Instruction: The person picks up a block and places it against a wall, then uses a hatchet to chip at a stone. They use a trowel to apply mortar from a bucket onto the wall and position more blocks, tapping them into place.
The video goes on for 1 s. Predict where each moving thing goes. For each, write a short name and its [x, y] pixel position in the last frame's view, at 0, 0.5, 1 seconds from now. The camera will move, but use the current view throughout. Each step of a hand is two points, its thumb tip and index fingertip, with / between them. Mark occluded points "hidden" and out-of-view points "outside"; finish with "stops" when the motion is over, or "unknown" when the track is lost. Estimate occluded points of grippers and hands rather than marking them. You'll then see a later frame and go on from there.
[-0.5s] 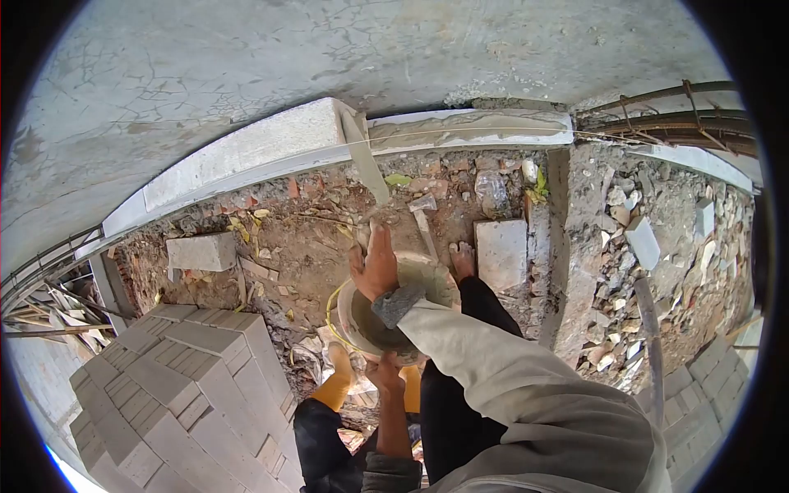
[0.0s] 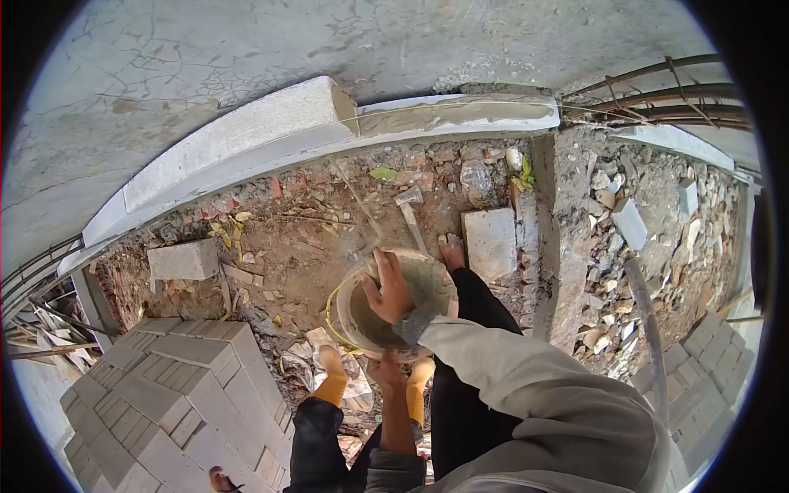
mortar bucket with yellow handle: [394, 304] [428, 281] [450, 250]
trowel with wooden handle: [364, 214] [449, 283] [486, 254]
left hand: [390, 346]/[386, 345] [407, 326]/[407, 334] [431, 306]/[430, 300]
right hand: [365, 279]/[376, 249] [482, 309]/[472, 298] [547, 285]/[516, 281]

